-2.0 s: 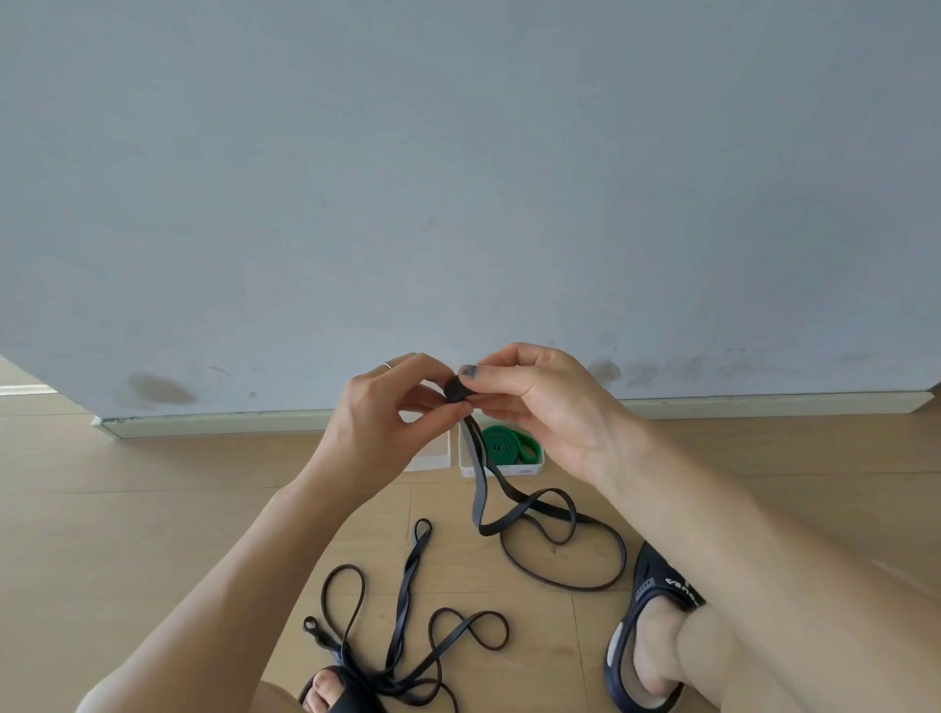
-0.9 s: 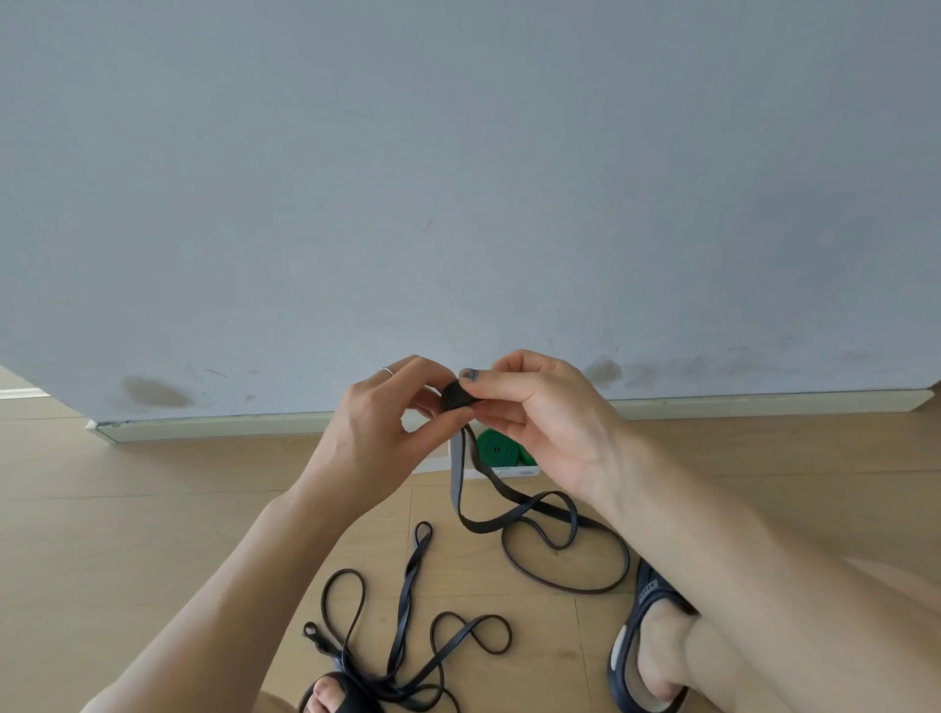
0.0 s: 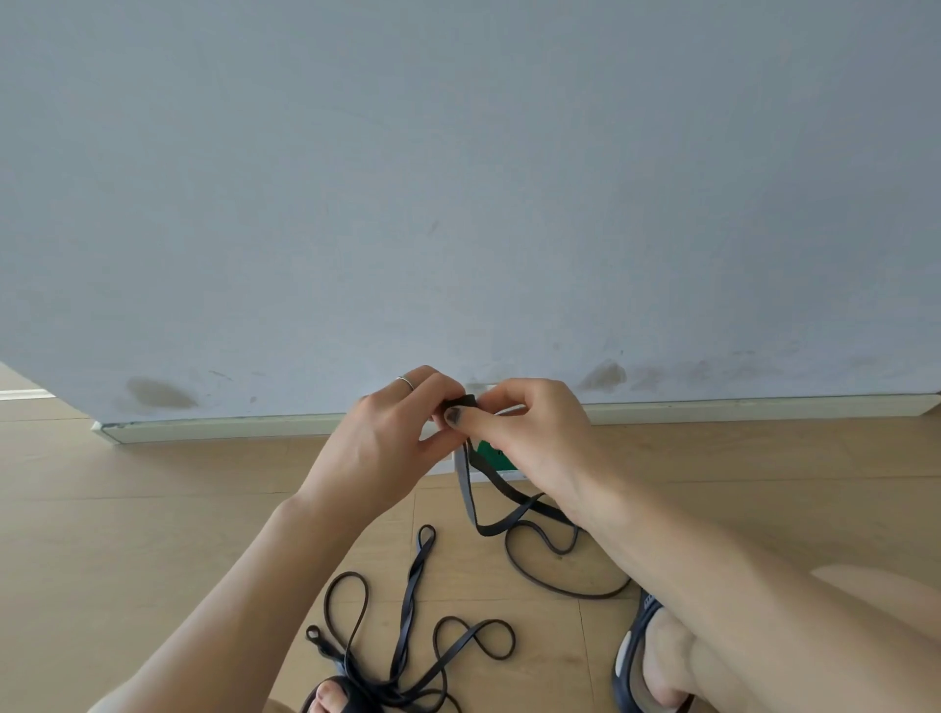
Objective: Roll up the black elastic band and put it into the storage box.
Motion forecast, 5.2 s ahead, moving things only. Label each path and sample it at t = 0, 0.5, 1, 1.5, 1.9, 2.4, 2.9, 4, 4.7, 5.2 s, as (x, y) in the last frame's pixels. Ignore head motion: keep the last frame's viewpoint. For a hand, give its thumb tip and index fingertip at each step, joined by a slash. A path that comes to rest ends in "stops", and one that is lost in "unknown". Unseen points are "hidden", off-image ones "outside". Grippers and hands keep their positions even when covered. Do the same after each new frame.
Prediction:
wide black elastic band: (463, 473) (474, 468) (465, 461) (456, 448) (456, 440) (464, 442) (466, 452) (457, 420) (466, 401) (456, 410)
left hand: (464, 414)/(455, 406) (478, 411)/(463, 398) (458, 407)/(447, 403) (464, 404)/(447, 390) (456, 408)/(454, 398) (463, 403)/(464, 383) (477, 407)/(471, 399) (467, 429)/(453, 423) (464, 413)/(466, 408) (438, 426)/(452, 400)
right hand: (445, 409)/(464, 421) (461, 393)/(454, 409) (448, 398)/(447, 414) (459, 389)/(469, 388) (466, 395)/(458, 404) (455, 389)/(450, 409) (442, 415)/(474, 391) (467, 407)/(470, 402) (456, 346)/(408, 423) (438, 422)/(467, 429)

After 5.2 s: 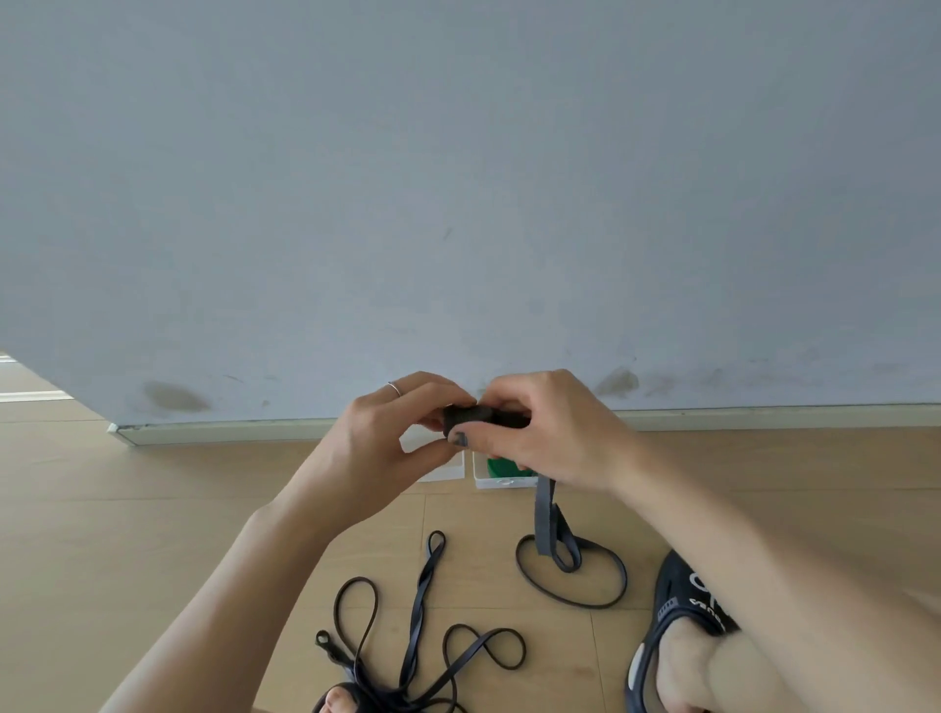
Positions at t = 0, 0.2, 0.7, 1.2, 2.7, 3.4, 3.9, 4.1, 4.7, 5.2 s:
wide black elastic band: (470, 419) (466, 436) (467, 429) (443, 428) (455, 438) (457, 457) (452, 447) (452, 453) (439, 443) (434, 435)
left hand: (453, 435)/(467, 409) (447, 447)/(470, 436) (469, 430)/(460, 446) (453, 418)/(452, 429) (475, 443)/(468, 434) (482, 462)/(479, 439) (476, 449)/(471, 440) (482, 459)/(477, 435) (469, 454)/(459, 443) (455, 431)/(454, 423)
right hand: (453, 432)/(482, 438) (451, 455)/(482, 430) (489, 463)/(490, 433) (454, 411)/(438, 435) (452, 423)/(443, 451) (442, 438)/(453, 447) (448, 429)/(448, 446) (450, 443)/(448, 447) (452, 420)/(468, 454) (462, 405)/(429, 441)

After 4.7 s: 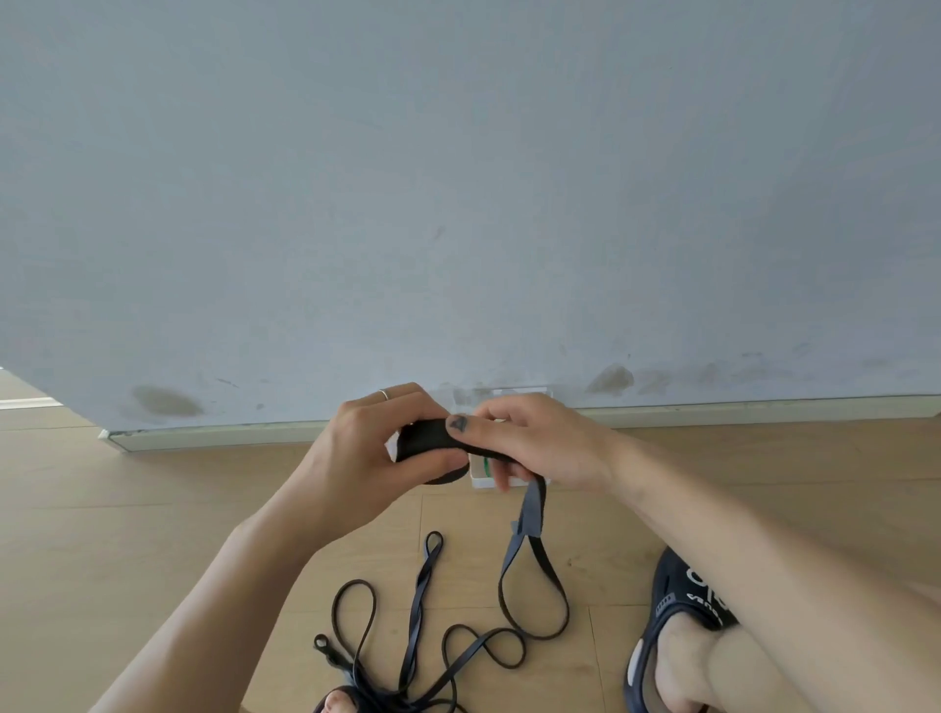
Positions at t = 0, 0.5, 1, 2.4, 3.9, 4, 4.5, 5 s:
wide black elastic band: (432, 442) (428, 435) (434, 451) (441, 463) (427, 446) (429, 443) (444, 471) (446, 467)
left hand: (463, 453)/(452, 442) (448, 431)/(447, 423) (465, 451)/(464, 443) (479, 468)/(475, 444) (447, 437)/(446, 430) (446, 432)/(445, 426) (487, 479)/(481, 460) (479, 470)/(468, 464)
right hand: (445, 420)/(463, 453) (455, 404)/(423, 441) (441, 436)/(434, 458) (435, 444)/(453, 456) (456, 408)/(459, 424) (459, 408)/(458, 420) (431, 454)/(460, 459) (438, 450)/(447, 481)

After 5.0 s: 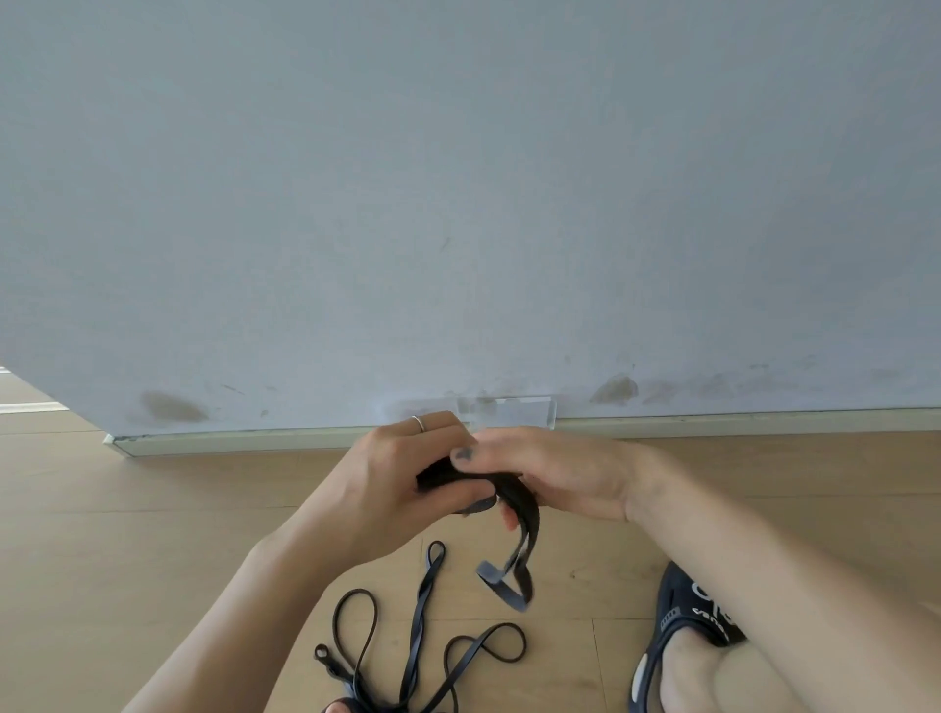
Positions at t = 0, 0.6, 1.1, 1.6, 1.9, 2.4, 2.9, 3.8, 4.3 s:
wide black elastic band: (453, 478) (455, 478) (450, 476) (462, 485) (449, 480) (456, 486) (417, 456) (449, 481) (450, 486)
left hand: (486, 482)/(475, 475) (479, 483)/(476, 470) (472, 483)/(469, 462) (484, 485)/(476, 474) (474, 488)/(473, 465) (481, 493)/(475, 478) (436, 425)/(440, 421) (464, 467)/(467, 458) (472, 489)/(472, 470)
right hand: (445, 461)/(454, 492) (448, 456)/(455, 481) (443, 454)/(458, 485) (443, 463)/(464, 478) (453, 457)/(456, 492) (445, 457)/(462, 472) (471, 422)/(483, 449) (449, 442)/(452, 476) (438, 463)/(460, 489)

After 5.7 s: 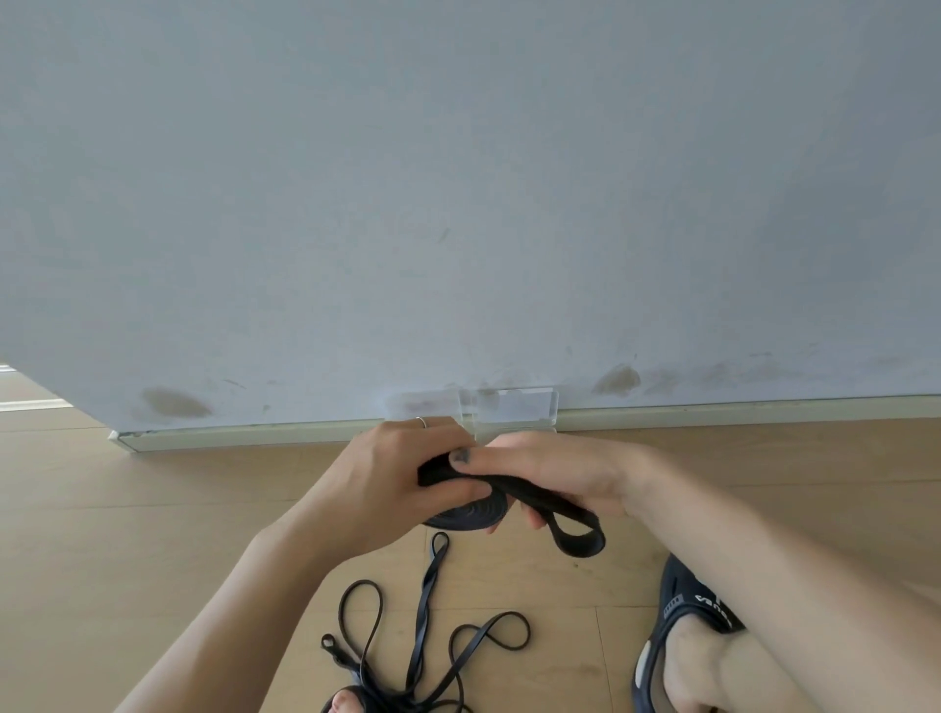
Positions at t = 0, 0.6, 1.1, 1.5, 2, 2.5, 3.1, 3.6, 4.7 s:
wide black elastic band: (463, 491) (454, 483) (450, 489) (433, 454) (434, 432) (443, 465) (424, 452) (430, 455) (434, 459)
left hand: (482, 487)/(472, 473) (466, 471)/(459, 465) (468, 486)/(458, 467) (435, 403)/(444, 414) (417, 379)/(444, 399) (400, 422)/(399, 439) (411, 449)/(395, 445) (415, 456)/(401, 450) (417, 461)/(409, 455)
right hand: (446, 458)/(477, 500) (460, 443)/(480, 467) (446, 435)/(461, 492) (478, 375)/(491, 440) (446, 387)/(456, 395) (465, 443)/(465, 458) (441, 434)/(451, 447) (443, 441)/(449, 452) (451, 444)/(458, 446)

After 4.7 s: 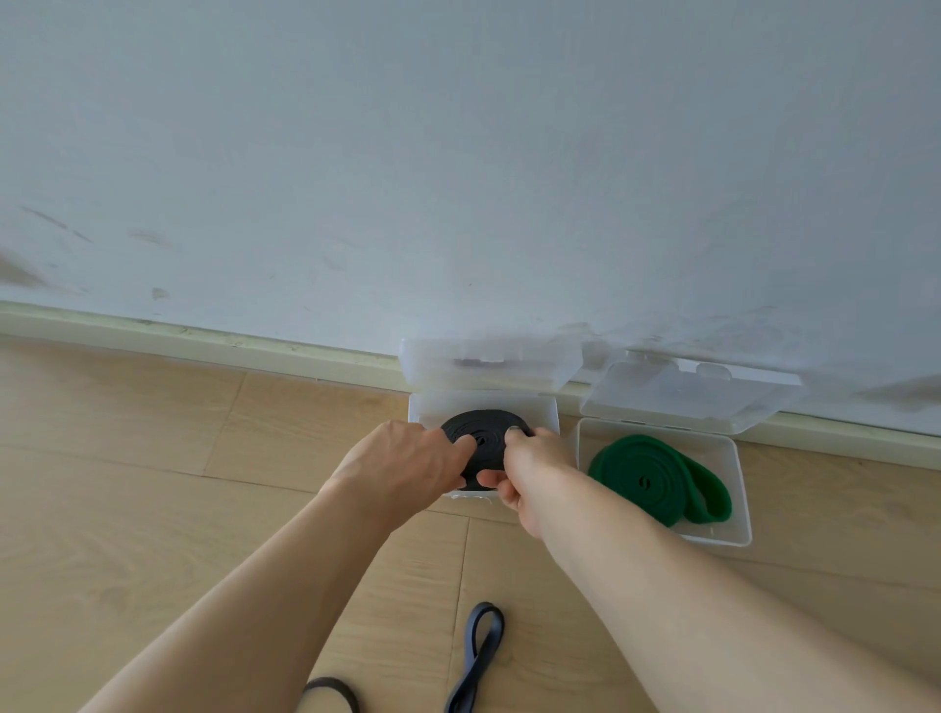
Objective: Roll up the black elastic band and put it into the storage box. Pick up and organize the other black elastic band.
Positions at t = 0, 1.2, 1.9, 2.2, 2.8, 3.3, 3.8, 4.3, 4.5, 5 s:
thin black elastic band: (470, 679) (470, 679) (470, 679) outside hidden hidden hidden hidden hidden hidden
left hand: (463, 460)/(446, 442) (454, 455)/(449, 429) (430, 542)/(399, 532) (395, 669)/(402, 632) unknown
right hand: (524, 429)/(529, 429) (505, 476)/(529, 446) (501, 673)/(454, 635) (524, 683)/(488, 658) unknown

